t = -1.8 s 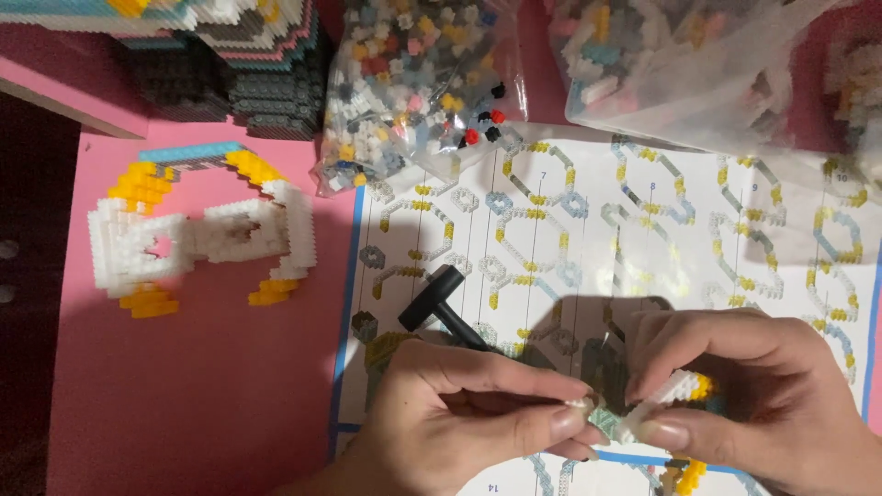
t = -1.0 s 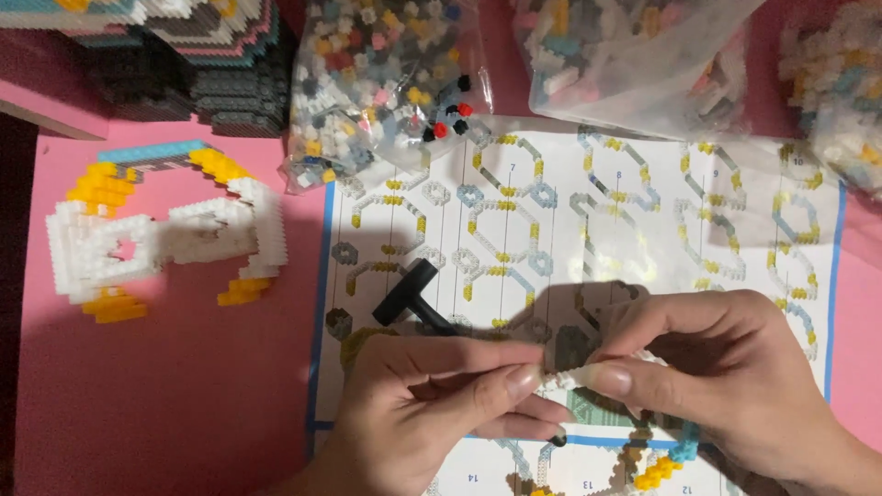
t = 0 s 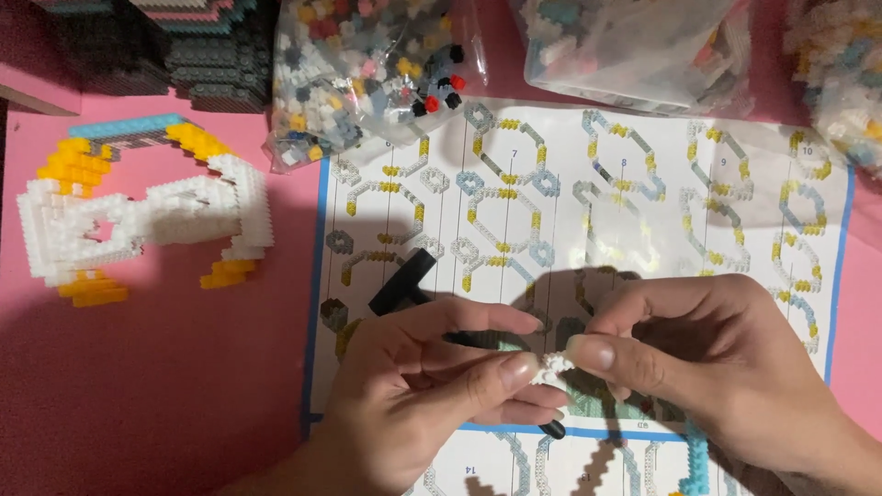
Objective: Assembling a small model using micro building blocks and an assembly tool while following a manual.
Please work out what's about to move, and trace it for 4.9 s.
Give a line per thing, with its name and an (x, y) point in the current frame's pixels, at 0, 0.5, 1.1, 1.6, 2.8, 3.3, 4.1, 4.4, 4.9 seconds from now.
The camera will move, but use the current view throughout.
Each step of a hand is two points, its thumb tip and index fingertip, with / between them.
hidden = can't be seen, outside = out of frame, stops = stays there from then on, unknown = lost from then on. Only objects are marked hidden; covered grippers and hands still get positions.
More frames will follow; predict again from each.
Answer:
curved white, yellow and blue block assembly: (695, 441) (695, 441) (698, 444) (698, 447) (687, 447) (681, 353) (674, 311) stops
small white micro block: (544, 373) (543, 373) (544, 374) (543, 374) (560, 396) (575, 412) hidden hidden hidden
left hand: (525, 369)/(535, 336) (524, 365)/(536, 333) (526, 367)/(535, 333) (527, 367)/(533, 337) (559, 405)/(544, 390) (573, 445)/(562, 395) (540, 442)/(494, 484) (533, 462)/(490, 481) (536, 450)/(484, 480)
right hand: (574, 345)/(589, 372) (570, 344)/(580, 377) (570, 345)/(586, 379) (572, 347)/(575, 376) (596, 392)/(582, 393) (613, 385)/(600, 348) (576, 383)/(556, 308) (578, 393)/(533, 308) (560, 382)/(531, 312)

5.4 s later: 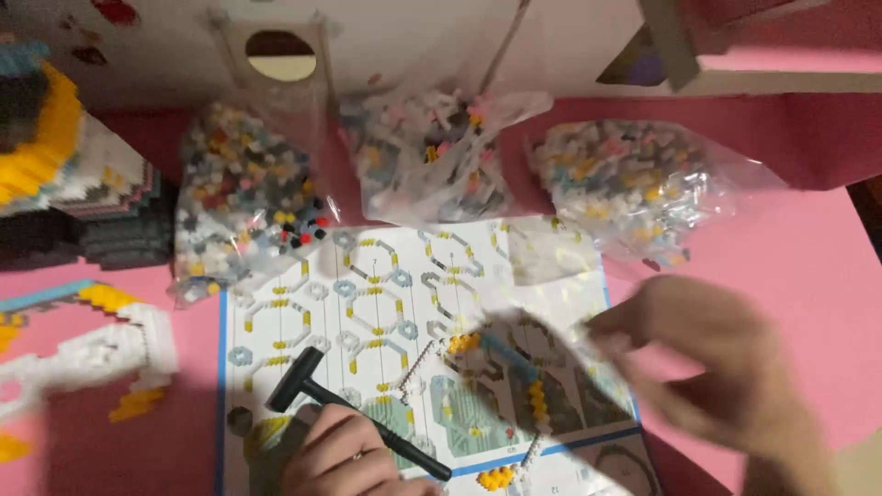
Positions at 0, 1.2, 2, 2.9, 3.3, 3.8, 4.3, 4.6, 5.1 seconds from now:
curved white, yellow and blue block assembly: (510, 358) (510, 358) (510, 358) (522, 420) (541, 427) (523, 392) (517, 388) (518, 441) (508, 457)
small white micro block: (405, 394) (405, 394) (405, 394) (441, 412) (453, 405) (469, 433) (455, 424) (438, 412) (419, 410)
small yellow micro block: hidden (653, 353) (421, 465) (417, 457) (409, 439) (405, 433) (390, 419) (394, 422) (388, 415)
left hand: (426, 456)/(420, 484) outside (420, 473)/(438, 446) (419, 458)/(421, 442) (405, 445)/(411, 425) (406, 444)/(402, 430) (384, 419)/(381, 411) (376, 428)/(369, 427) (364, 423)/(362, 430)
right hand: (598, 347)/(588, 346) (693, 344)/(690, 345) (464, 416)/(442, 359) (443, 413)/(442, 394) (456, 406)/(443, 389) (457, 431)/(454, 418) (448, 418)/(444, 416) (444, 401)/(432, 391) (423, 401)/(424, 413)

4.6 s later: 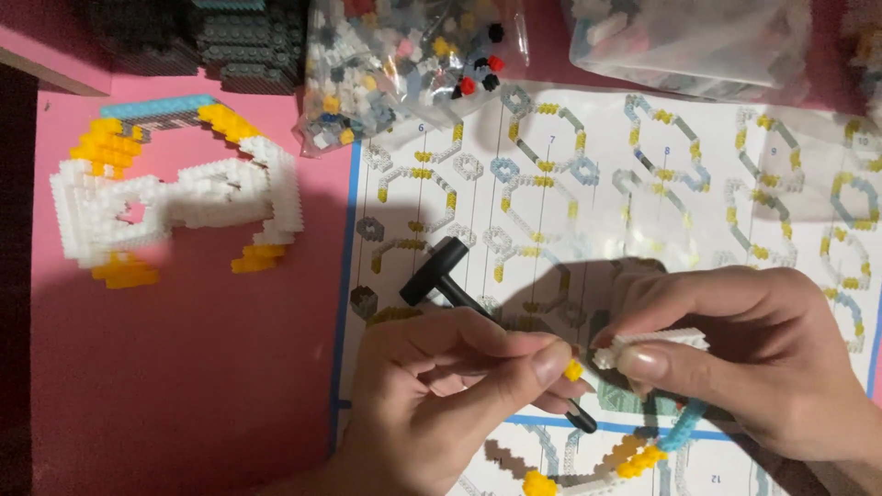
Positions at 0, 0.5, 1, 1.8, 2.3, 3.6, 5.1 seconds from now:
curved white, yellow and blue block assembly: (688, 416) (671, 434) (688, 448) (688, 454) (688, 455) (657, 455) (671, 459)
small white micro block: (602, 358) (579, 349) (582, 351) (577, 347) (577, 347) (566, 338) (570, 336)
small yellow micro block: (573, 369) (565, 350) (561, 350) (562, 351) (562, 349) stops
left hand: (545, 368)/(534, 363) (530, 357)/(520, 363) (537, 352)/(532, 343) (539, 353)/(540, 339) (539, 351)/(540, 339) (537, 346)/(536, 333) (541, 343)/(540, 333)
right hand: (630, 353)/(613, 335) (604, 347)/(599, 361) (603, 329)/(610, 385) (596, 330)/(599, 380) (598, 330)/(598, 378) (586, 329)/(588, 360) (594, 325)/(591, 362)

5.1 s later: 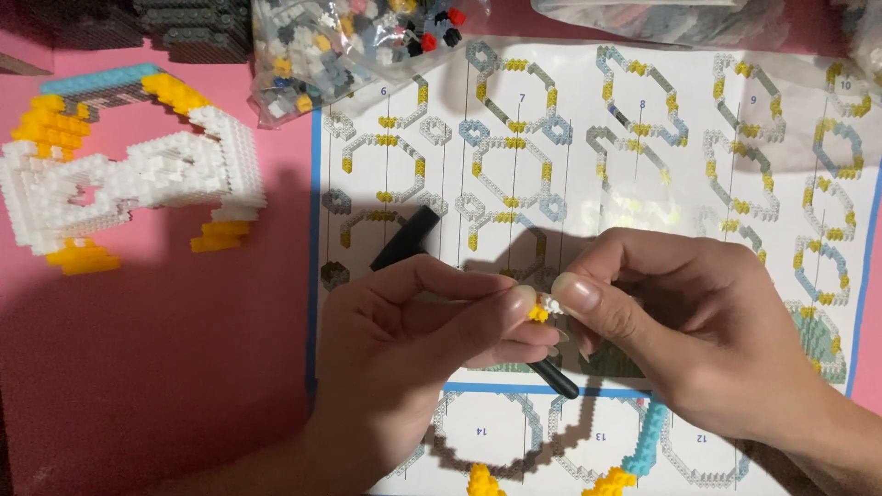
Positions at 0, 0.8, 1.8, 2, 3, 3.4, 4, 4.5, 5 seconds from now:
curved white, yellow and blue block assembly: (652, 420) (627, 414) (730, 365) (735, 352) (716, 288) (716, 288) (716, 288) (685, 265) (714, 380)
small white micro block: (550, 304) (544, 301) (584, 306) (569, 295) (556, 290) (556, 290) (556, 290) (561, 286) (586, 285)
small yellow micro block: (537, 313) (539, 313) (580, 324) (569, 312) (562, 307) (562, 307) (562, 307) (561, 301) (576, 297)
small yellow micro block: hidden hidden hidden hidden hidden hidden (665, 450) (589, 402) (584, 366)
left hand: (509, 306)/(510, 298) (510, 305)/(514, 300) (506, 304)/(521, 309) (467, 303)/(492, 312) (457, 327)/(469, 350) (487, 352)/(499, 367) (604, 456)/(644, 463) (597, 403)/(598, 388) (578, 386)/(585, 346)
right hand: (567, 288)/(567, 327) (561, 291)/(566, 322) (633, 298)/(607, 289) (623, 292)/(590, 267) outside outside (697, 465)/outside (602, 331)/(583, 272) (600, 306)/(591, 250)

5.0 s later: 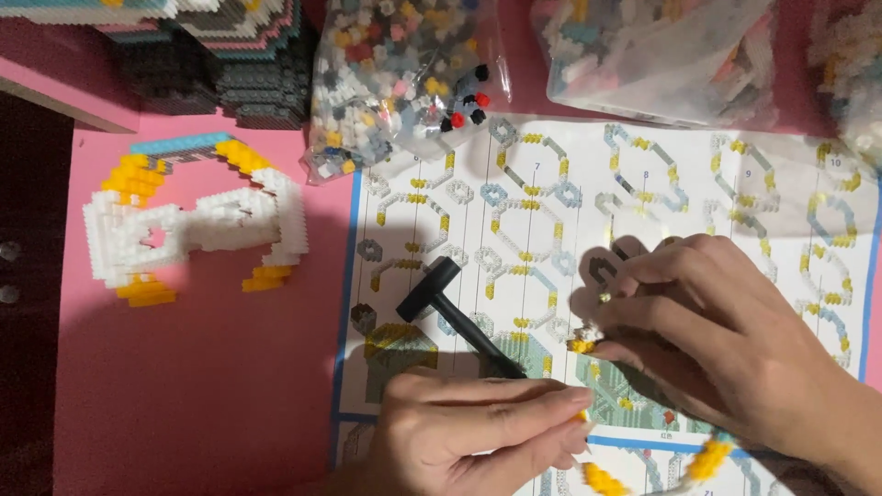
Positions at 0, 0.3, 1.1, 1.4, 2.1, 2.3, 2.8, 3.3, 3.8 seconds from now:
curved white, yellow and blue block assembly: (714, 434) (725, 447) (690, 439) (667, 432) (652, 431) (646, 434) (686, 460) (703, 472) (704, 477)
small white micro block: (590, 335) (615, 364) hidden hidden hidden hidden hidden hidden hidden
small yellow micro block: (580, 346) (604, 374) (596, 392) (587, 377) (571, 365) (574, 357) (578, 363) (578, 378) (579, 381)
small yellow micro block: (583, 415) (577, 412) (562, 392) (561, 389) (555, 371) (555, 368) (564, 386) stops
left hand: (578, 434)/(584, 396) (572, 418)/(578, 409) (546, 375)/(575, 360) (545, 375)/(566, 358) (534, 371)/(548, 334) (525, 364)/(549, 336) (537, 380)/(555, 352) (542, 384)/(553, 368) (543, 386)/(552, 368)
right hand: (602, 357)/(594, 305) (629, 393)/(626, 347) (622, 393)/(591, 371) (619, 388)/(605, 356) (602, 367)/(592, 349) (600, 360)/(589, 353) (604, 358)/(583, 354) (600, 368)/(577, 368) (597, 367)/(575, 371)

